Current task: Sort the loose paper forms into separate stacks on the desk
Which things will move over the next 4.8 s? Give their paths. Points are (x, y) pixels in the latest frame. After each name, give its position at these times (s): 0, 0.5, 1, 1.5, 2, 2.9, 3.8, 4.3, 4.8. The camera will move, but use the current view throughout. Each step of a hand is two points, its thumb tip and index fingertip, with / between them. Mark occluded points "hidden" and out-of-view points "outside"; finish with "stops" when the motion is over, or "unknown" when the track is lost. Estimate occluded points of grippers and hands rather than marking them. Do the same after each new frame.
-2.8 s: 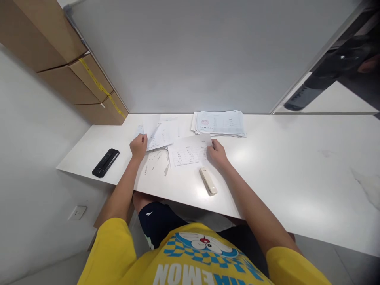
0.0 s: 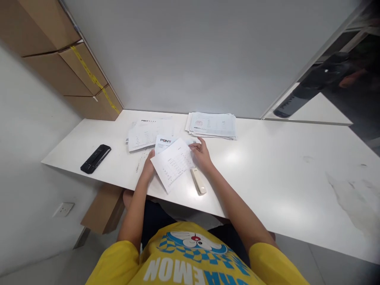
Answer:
white form with table: (173, 164) (172, 167) (179, 151) (180, 147) (178, 152) (177, 150) (188, 168) (230, 214) (232, 212)
cream stapler: (199, 181) (199, 181) (199, 181) (199, 181) (199, 181) (199, 181) (199, 181) (199, 181) (199, 170)
right hand: (192, 150)/(195, 137) (191, 156)/(190, 145) (195, 155)/(199, 141) (197, 150)/(201, 137) (195, 149)/(197, 140) (196, 148)/(197, 146) (215, 166)/(211, 162) (256, 214)/(260, 219) (255, 208)/(250, 207)

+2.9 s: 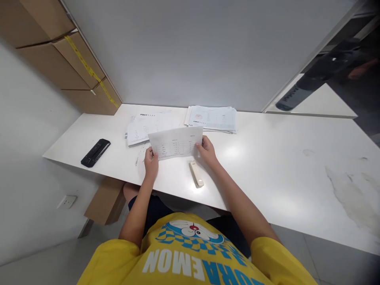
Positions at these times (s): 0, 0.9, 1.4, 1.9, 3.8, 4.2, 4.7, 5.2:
white form with table: (176, 143) (185, 161) (226, 205) (228, 203) (212, 117) stops
cream stapler: (197, 173) (197, 173) (197, 173) (198, 164) (196, 173) stops
white forms with table: (144, 130) (144, 130) (144, 130) (144, 130) (144, 130) (151, 126) (165, 151) (202, 170)
left hand: (157, 151)/(155, 147) (157, 150)/(155, 145) (186, 170)/(188, 163) (201, 182)/(210, 181) (204, 191)/(198, 167) (148, 140)/(149, 130) (156, 168)/(163, 157) (178, 184)/(185, 170)
right hand: (195, 142)/(196, 140) (213, 158)/(208, 155) (252, 205)/(255, 210) (251, 200)/(246, 199) (234, 125)/(234, 120) (217, 145)/(219, 138) (187, 150)/(186, 149) (215, 179)/(213, 175)

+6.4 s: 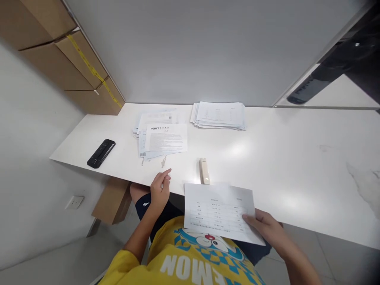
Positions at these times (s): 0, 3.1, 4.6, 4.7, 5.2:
white forms with table: (220, 211) (221, 112) stops
white PONY text sheets: (166, 139) (166, 139) (171, 152) (181, 155) (237, 212)
left hand: (168, 177)/(173, 169) (144, 150)/(140, 145) (144, 159)/(146, 154) (147, 165)/(149, 158) (196, 180)/(198, 168)
right hand: (241, 213)/(240, 217) (199, 132)/(199, 140) (198, 150)/(197, 149) (214, 155)/(213, 150) (261, 209)/(260, 209)

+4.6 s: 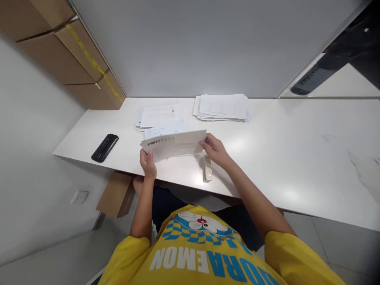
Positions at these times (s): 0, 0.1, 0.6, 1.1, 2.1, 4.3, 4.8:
cream stapler: (207, 169) (207, 169) (207, 169) (207, 169) (211, 159) (212, 151) (212, 151)
white PONY text sheets: (175, 145) (186, 147) (241, 200) (231, 202) (244, 193) (228, 103) (228, 103)
blue form with red stamp: (166, 129) (166, 129) (166, 129) (166, 129) (166, 129) hidden (162, 115)
left hand: (150, 152)/(150, 147) (153, 158)/(154, 151) (202, 171)/(203, 160) (202, 182)/(208, 176) (210, 179)/(220, 169) unknown
right hand: (203, 141)/(201, 141) (220, 146)/(218, 141) (265, 198)/(263, 198) (261, 202)/(254, 197) (268, 192)/(265, 184) (234, 120)/(249, 111) (234, 121)/(244, 116)

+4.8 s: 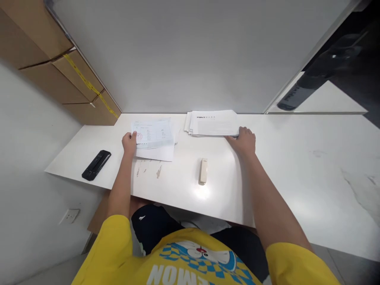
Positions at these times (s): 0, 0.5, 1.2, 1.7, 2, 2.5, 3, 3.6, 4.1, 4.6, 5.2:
blue form with red stamp: (153, 134) (155, 141) (167, 176) (189, 198) (219, 216) (237, 206) (237, 200) (222, 118) (209, 123) stops
white form with QR code: (152, 131) (152, 131) (152, 131) (152, 131) (152, 131) (152, 131) (152, 131) (152, 131) (152, 131) (151, 138) (181, 148)
left hand: (134, 132)/(132, 138) (138, 147)/(136, 147) (147, 183)/(144, 179) (153, 194)/(152, 185) (189, 191)/(187, 174) (203, 184)/(211, 174) (202, 187)/(211, 175) (201, 189)/(200, 170) (195, 183)/(197, 167) (161, 145)/(163, 147) (184, 160)/(189, 161)
right hand: (226, 136)/(236, 131) (227, 134)/(240, 125) (192, 175)/(190, 174) (222, 200)/(217, 197) (243, 214)/(239, 212) (262, 207)/(256, 200) (264, 200)/(258, 197) (242, 117)/(244, 116) (231, 129)/(238, 124) (233, 138)/(235, 136) (201, 151)/(202, 146)

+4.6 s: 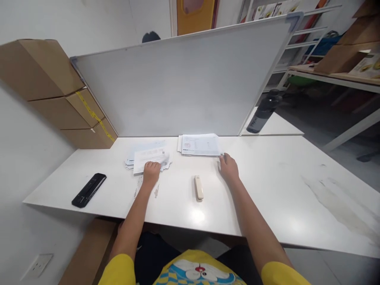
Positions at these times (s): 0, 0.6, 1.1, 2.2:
white form with QR code: (150, 159) (178, 167) (182, 168) (204, 164)
pale blue sheet: hidden (146, 153) (146, 153) (179, 166)
left hand: (160, 165)/(161, 167) (182, 178)/(186, 179) (187, 181)/(189, 181) (186, 180)/(194, 173)
right hand: (222, 157)/(223, 155) (196, 169)/(196, 165) (198, 171)/(203, 158) (207, 168)/(205, 162)

